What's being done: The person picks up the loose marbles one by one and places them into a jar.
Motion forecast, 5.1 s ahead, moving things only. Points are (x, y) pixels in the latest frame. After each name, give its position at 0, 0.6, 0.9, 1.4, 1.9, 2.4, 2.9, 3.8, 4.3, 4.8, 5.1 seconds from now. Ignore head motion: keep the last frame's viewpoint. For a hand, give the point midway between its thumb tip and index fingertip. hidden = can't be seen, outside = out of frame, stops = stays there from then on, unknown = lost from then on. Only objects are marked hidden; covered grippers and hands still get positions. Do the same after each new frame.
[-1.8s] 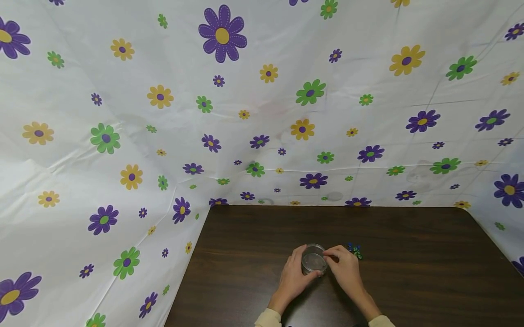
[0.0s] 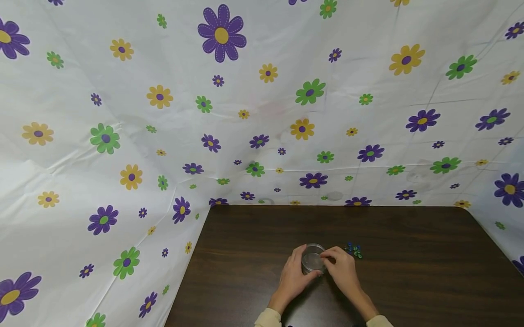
right hand: (326, 260) (328, 259) (327, 259) (327, 259) (331, 259) (345, 257) (362, 252) (365, 255) stops

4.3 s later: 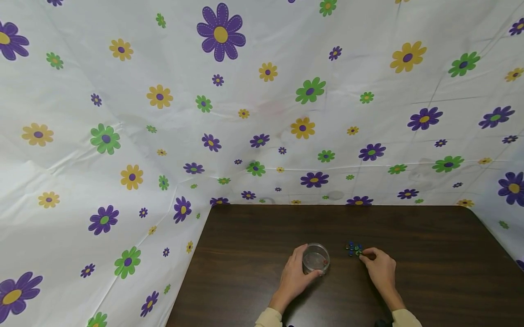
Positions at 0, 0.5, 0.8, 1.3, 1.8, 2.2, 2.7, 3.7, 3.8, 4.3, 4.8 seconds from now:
green marble: (361, 256) (361, 256) (361, 256) (361, 256) (360, 253) (361, 253) (363, 254) (347, 250) (344, 250) (328, 251) (319, 255)
right hand: (367, 257) (366, 257) (366, 257) (366, 257) (366, 256) (367, 256) (369, 256) (352, 250) (348, 250) (332, 252) (323, 257)

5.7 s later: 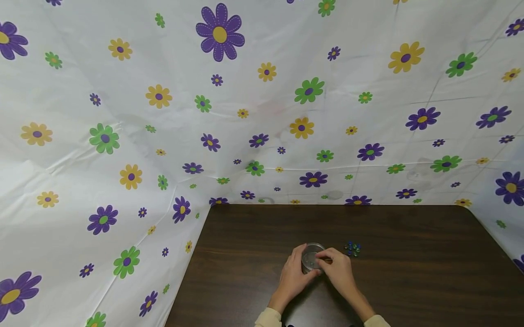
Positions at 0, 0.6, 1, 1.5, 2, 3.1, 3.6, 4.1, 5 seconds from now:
right hand: (321, 259) (321, 260) (321, 259) (328, 256) (332, 256) (360, 253) stops

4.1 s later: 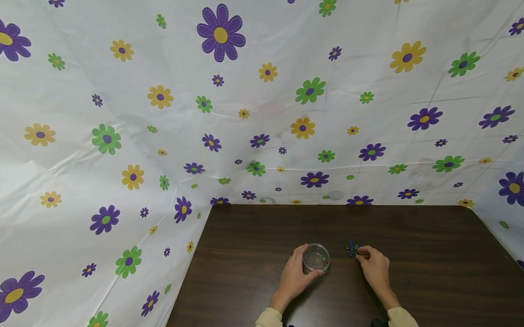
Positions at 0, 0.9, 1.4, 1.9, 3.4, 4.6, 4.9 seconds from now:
blue glass marble: (356, 254) (355, 254) (355, 254) (356, 254) (343, 245) (326, 250) (321, 253)
right hand: (363, 255) (361, 255) (361, 258) (362, 257) (348, 248) (331, 254) (326, 256)

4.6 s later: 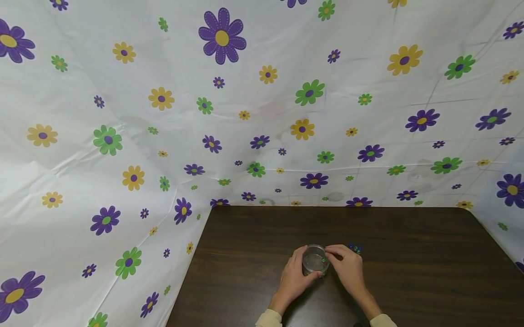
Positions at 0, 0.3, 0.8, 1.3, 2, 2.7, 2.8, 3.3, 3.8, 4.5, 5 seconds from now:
blue glass marble: (326, 251) (320, 253) (318, 256) (316, 257) (316, 257) hidden hidden hidden hidden hidden hidden
right hand: (330, 254) (325, 257) (322, 259) (321, 260) (321, 260) (324, 258) (326, 257) (332, 255) (346, 252) (355, 252) (355, 253)

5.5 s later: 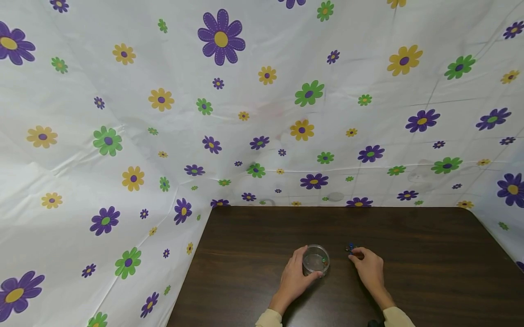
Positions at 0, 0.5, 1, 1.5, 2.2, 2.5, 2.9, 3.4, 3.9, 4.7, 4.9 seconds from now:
dark glass marble: (350, 255) (350, 255) (350, 255) (349, 254) (347, 252) (346, 252) (344, 252) (340, 249) (330, 251) (320, 257) (318, 258)
right hand: (356, 256) (356, 256) (355, 256) (355, 257) (353, 255) (351, 254) (349, 255) (345, 252) (336, 255) (325, 259) (323, 260)

